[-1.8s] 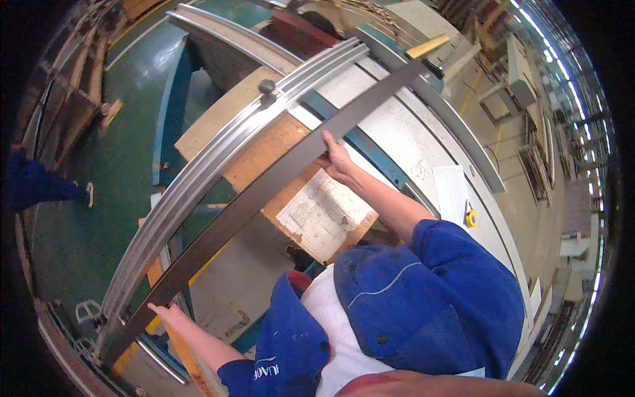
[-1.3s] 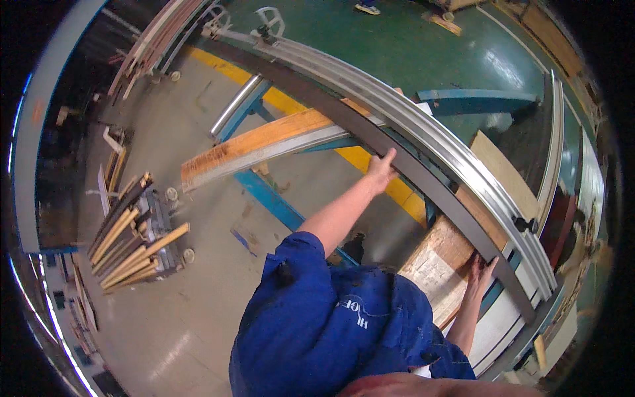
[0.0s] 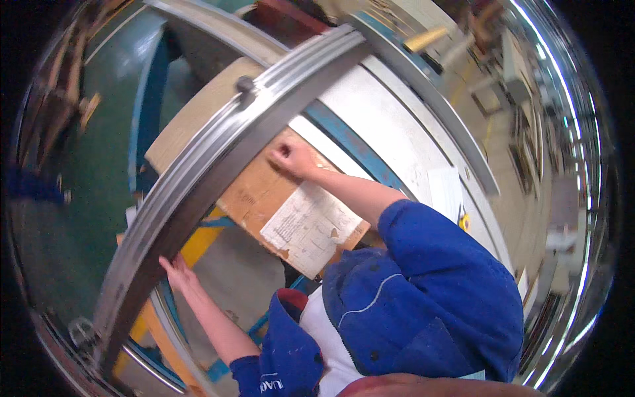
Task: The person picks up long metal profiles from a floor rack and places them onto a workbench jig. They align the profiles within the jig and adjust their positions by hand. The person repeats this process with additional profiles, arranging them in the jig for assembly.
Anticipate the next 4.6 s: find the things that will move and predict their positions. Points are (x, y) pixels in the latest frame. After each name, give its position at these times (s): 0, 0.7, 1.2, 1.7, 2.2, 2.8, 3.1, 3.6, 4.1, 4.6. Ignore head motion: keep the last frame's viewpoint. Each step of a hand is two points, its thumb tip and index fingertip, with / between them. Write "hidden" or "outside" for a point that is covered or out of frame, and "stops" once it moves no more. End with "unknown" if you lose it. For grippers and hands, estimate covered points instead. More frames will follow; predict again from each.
long dark brown profile: (213, 184) (224, 163) (219, 164) (256, 137) (279, 115) (280, 116) (280, 116) (278, 119) (272, 122) (269, 119)
sliding saw table with aluminium fence: (253, 184) (253, 184) (253, 184) (253, 184) (279, 168) (287, 164) (289, 163) (293, 161) (286, 168) (281, 178)
left hand: (159, 257)/(166, 252) (149, 264)/(159, 261) (153, 257)/(164, 255) (215, 202)/(188, 206) (266, 147)/(244, 115) (267, 145)/(246, 115) (267, 145)/(245, 117) (269, 144)/(248, 116) (270, 140)/(251, 111) (265, 156)/(241, 142)
right hand: (275, 155)/(281, 155) (266, 161)/(274, 162) (267, 163)/(271, 162) (291, 82)/(290, 68) (292, 92)/(288, 74) (293, 89)/(291, 73) (294, 89)/(292, 72) (295, 88)/(292, 72) (323, 144)/(321, 125) (434, 233)/(437, 223)

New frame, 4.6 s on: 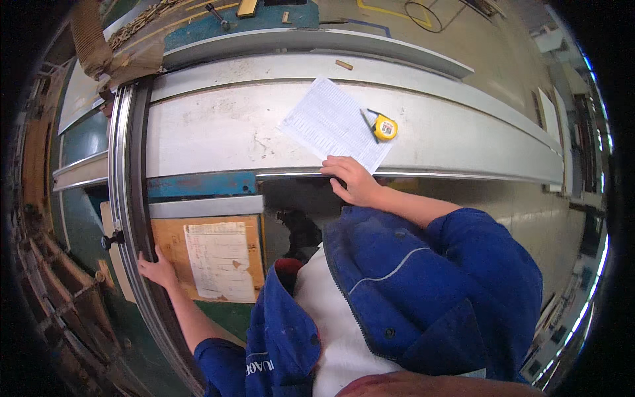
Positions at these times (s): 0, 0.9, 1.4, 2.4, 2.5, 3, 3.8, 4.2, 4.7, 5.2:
long dark brown profile: (139, 223) outside outside outside outside outside hidden hidden hidden hidden
sliding saw table with aluminium fence: (174, 253) (188, 277) (188, 277) hidden hidden hidden hidden hidden hidden hidden
left hand: (158, 247)/(141, 254) (415, 290)/(416, 286) (450, 291)/(450, 289) (414, 346)/(413, 343) (415, 353)/(413, 350) (420, 379)/(418, 376) (424, 382)/(429, 377) (430, 394)/(431, 387) (427, 391)/(426, 386) outside/(403, 392)
right hand: (334, 182)/(325, 172) (355, 276)/(348, 279) (372, 388)/(368, 389) outside outside outside (407, 391)/(403, 394) stops

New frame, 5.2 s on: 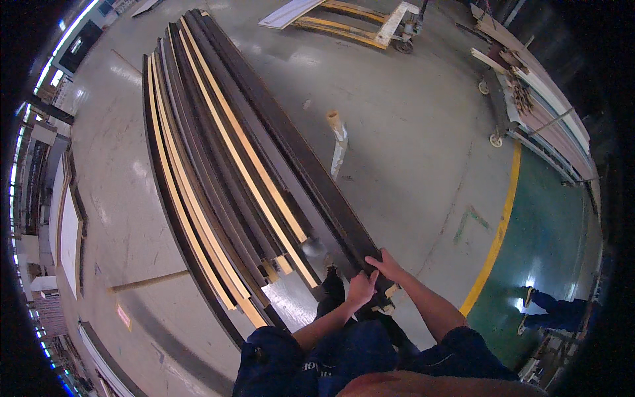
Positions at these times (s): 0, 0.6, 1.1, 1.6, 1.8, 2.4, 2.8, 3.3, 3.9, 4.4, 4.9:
long dark channel profile: (283, 149) (278, 143) (289, 174) (246, 171) (231, 177) (210, 216) (212, 215) (200, 203) (203, 197) (210, 210) (218, 228)
short dark profile with tan end: hidden hidden hidden (300, 139) (300, 139) (300, 139) (300, 139) (290, 131) (290, 132) (305, 151) (322, 156)
left hand: (377, 271)/(371, 280) (292, 152)/(307, 156) (341, 222)/(352, 227) (295, 208)/(302, 211) (272, 203)/(274, 205) (272, 281)/(258, 277) (271, 288)/(253, 286) (272, 295)/(260, 295) (272, 298)/(263, 297) (272, 300)/(257, 299) (274, 300)/(258, 301)
right hand: (367, 258)/(375, 257) (355, 294)/(374, 274) (397, 331)/(413, 317) (372, 319)/(388, 297) (343, 313)/(362, 291) (320, 286)/(323, 272) (346, 271)/(366, 250) (326, 194)/(336, 194) (324, 201)/(335, 199) (319, 192)/(321, 190) (327, 190)/(330, 190)

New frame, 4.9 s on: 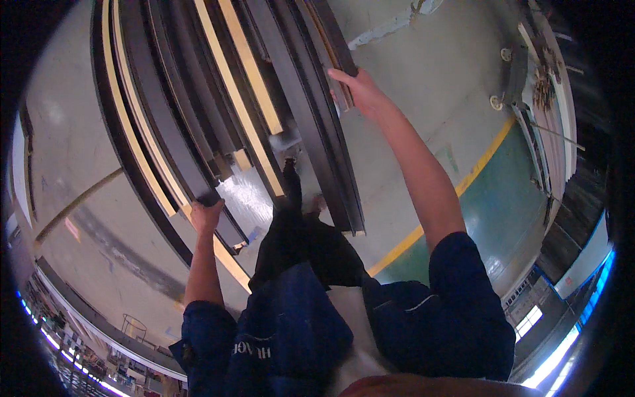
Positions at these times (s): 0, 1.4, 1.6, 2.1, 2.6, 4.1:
long dark channel profile: (159, 109) (155, 88) (156, 88) (158, 100) (159, 104) (149, 130)
short dark profile with tan end: (322, 30) (310, 18) stops
long dark profile: (303, 84) (298, 66) (296, 57) (343, 90) (341, 97) (359, 166)
left hand: (223, 203)/(203, 201) (225, 202)/(206, 194) (220, 199)/(201, 192) (218, 201)/(198, 194) (222, 203)/(203, 201) (224, 217)/(198, 209)
right hand: (329, 73)/(329, 74) (323, 193)/(339, 165) (333, 191)/(353, 162) (366, 186)/(379, 156) (356, 179)/(367, 152) (362, 209)/(370, 193)

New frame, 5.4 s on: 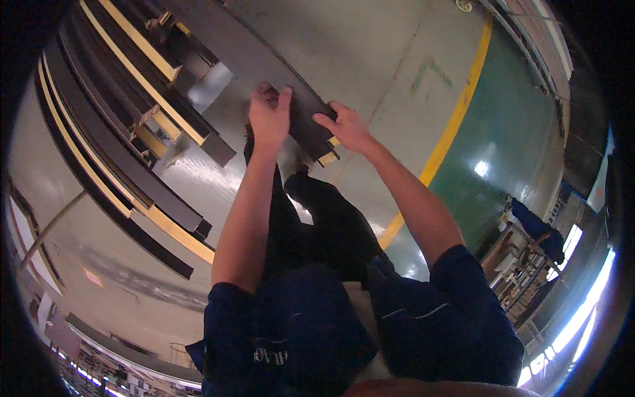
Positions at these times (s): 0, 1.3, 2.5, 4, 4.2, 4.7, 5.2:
short dark profile with tan end: outside outside outside (202, 25) (191, 19) (170, 10) (174, 20)
long dark profile: (248, 55) (132, 9) (224, 36) (281, 42) (284, 49) (264, 58) (280, 44)
left hand: (289, 90)/(276, 87) (148, 5)/(161, 7) (185, 58)/(202, 65) (218, 34)/(233, 17) (229, 13)/(222, 11) outside outside/(210, 3)
right hand: (313, 119)/(326, 117) (276, 176)/(302, 151) (307, 171)/(325, 144) (334, 190)/(332, 169) (330, 192)/(331, 169) (323, 204)/(326, 182) (336, 191)/(332, 167)

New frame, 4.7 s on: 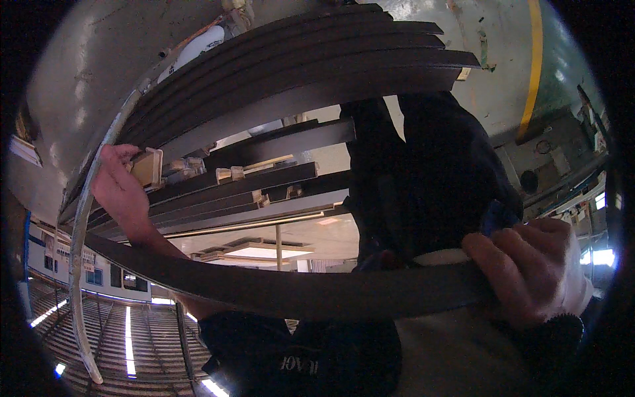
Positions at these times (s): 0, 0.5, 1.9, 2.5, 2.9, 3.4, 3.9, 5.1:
short dark profile with tan end: (144, 169) (152, 166) hidden (181, 225) (181, 225) (181, 225) (181, 225) hidden
long dark profile: (268, 293) (236, 275) outside outside outside (138, 126) stops
long dark profile with yellow strip: (237, 193) (237, 193) (237, 193) (237, 193) (237, 193) (228, 201) (251, 228) (241, 224)
dark profile with wide yellow strip: (196, 193) (196, 193) (196, 193) (196, 193) (196, 193) (196, 193) (179, 170) (165, 225)
left hand: (109, 147)/(130, 150) (122, 142)/(136, 145) (339, 44)/(343, 15) (336, 26)/outside (297, 152)/(284, 175) (285, 171)/(280, 160) (298, 224)/(294, 204) (263, 154)/(261, 138)
right hand: (476, 274)/(476, 241) (490, 249)/(479, 215) outside outside outside (235, 155)/(191, 160) (211, 140)/(196, 121) (255, 153)/(233, 105)

